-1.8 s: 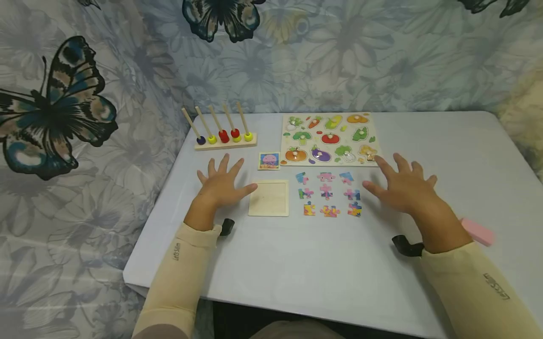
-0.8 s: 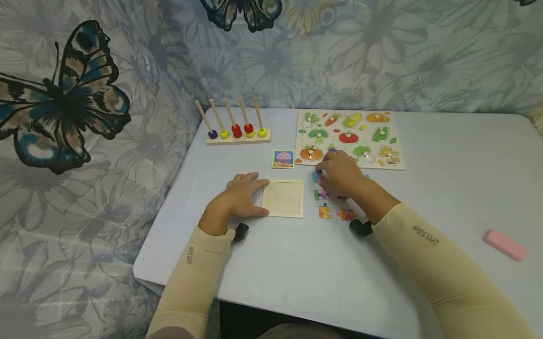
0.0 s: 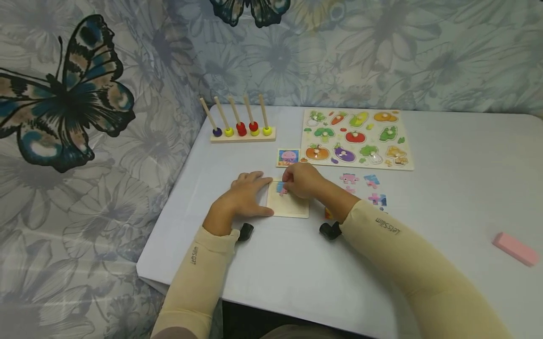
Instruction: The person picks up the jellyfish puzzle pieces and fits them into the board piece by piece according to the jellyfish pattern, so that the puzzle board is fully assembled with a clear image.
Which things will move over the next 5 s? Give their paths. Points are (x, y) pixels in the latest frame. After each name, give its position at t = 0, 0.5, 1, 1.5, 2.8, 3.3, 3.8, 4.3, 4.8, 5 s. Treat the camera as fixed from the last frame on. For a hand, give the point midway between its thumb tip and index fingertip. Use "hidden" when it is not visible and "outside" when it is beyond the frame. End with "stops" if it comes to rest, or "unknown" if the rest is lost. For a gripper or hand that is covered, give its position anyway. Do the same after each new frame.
pink jellyfish head puzzle piece: (349, 178) (349, 178) (348, 178) (348, 178) (288, 186) stops
light blue corner puzzle piece: (372, 180) (372, 180) (372, 180) (372, 180) (372, 180) (372, 180) (372, 180) (373, 180) (367, 177) (347, 176)
left hand: (280, 195) (280, 186) (281, 183) (282, 182) (282, 181) (283, 182) (284, 183) (291, 186) (298, 206) (298, 205)
right hand: (291, 186) (287, 184) (334, 168) (357, 175) (298, 184) (296, 185) (339, 171) (379, 183) (375, 178) (355, 176)

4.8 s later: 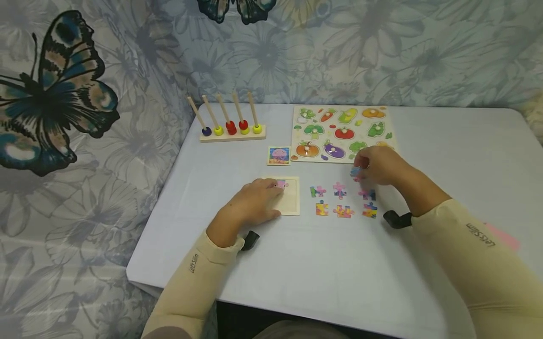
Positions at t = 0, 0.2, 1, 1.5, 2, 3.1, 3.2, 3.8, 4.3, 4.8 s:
light blue corner puzzle piece: (356, 172) (337, 172) (290, 184) stops
green and pink edge puzzle piece: (318, 191) (318, 191) (318, 191) (318, 191) (318, 191) (316, 191) (316, 191) (289, 190) (265, 190) (267, 193)
left hand: (289, 203) (289, 203) (294, 200) (296, 200) (295, 200) (290, 195) (286, 194) (276, 194) (273, 190) (272, 187)
right hand: (364, 173) (345, 172) (298, 183) (300, 181) (299, 182) (326, 192) (326, 192) (302, 187) (279, 191) (279, 190)

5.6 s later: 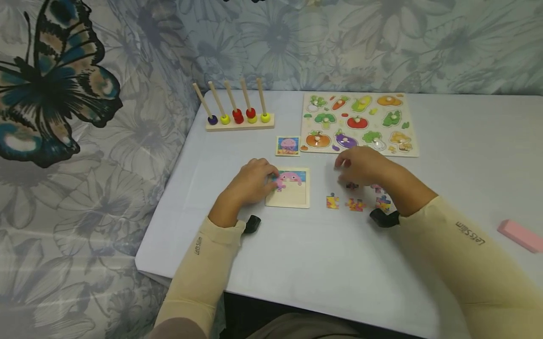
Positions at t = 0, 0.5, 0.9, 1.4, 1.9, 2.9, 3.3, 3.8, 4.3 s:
pink and purple center puzzle piece: (351, 185) (352, 180) (332, 177) (288, 186) stops
pink and dark blue edge puzzle piece: (378, 189) (378, 189) (378, 189) (378, 189) (378, 189) (378, 189) (378, 189) (383, 188) (346, 177)
left hand: (285, 182) (291, 183) (290, 183) (290, 182) (292, 183) (291, 184) (297, 188) (296, 194) (295, 194)
right hand: (344, 176) (358, 183) (339, 174) (298, 181) (296, 182) (324, 175) (380, 182) (392, 190) (355, 175)

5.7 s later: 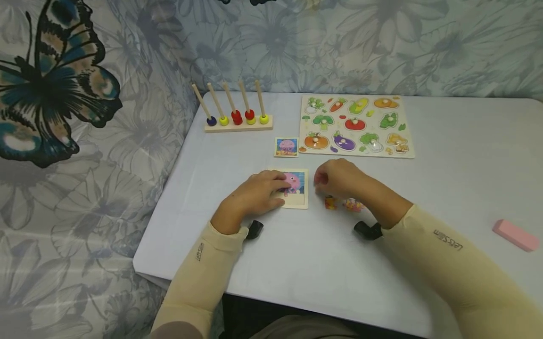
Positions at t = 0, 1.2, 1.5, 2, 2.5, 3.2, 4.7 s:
yellow and orange corner puzzle piece: (331, 202) (275, 198) stops
orange and pink edge puzzle piece: (353, 204) (353, 204) (353, 204) (353, 204) (353, 205) (352, 205) (285, 198)
left hand: (295, 193) (281, 197) (281, 196) (281, 194) (282, 193) (288, 196) (288, 194)
right hand: (324, 191) (286, 199) (281, 200) (281, 201) (325, 196) (359, 209) (299, 192)

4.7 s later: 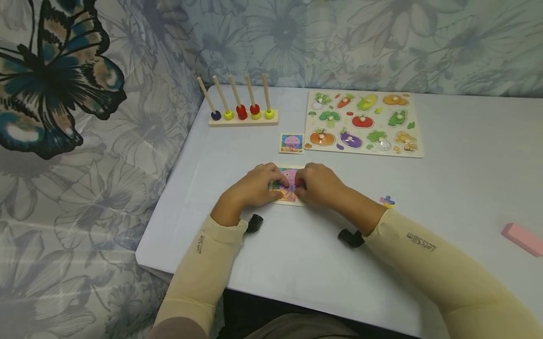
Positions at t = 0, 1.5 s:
yellow, blue and purple corner puzzle piece: (387, 202) (358, 199)
left hand: (293, 192) (306, 195)
right hand: (304, 190) (364, 203)

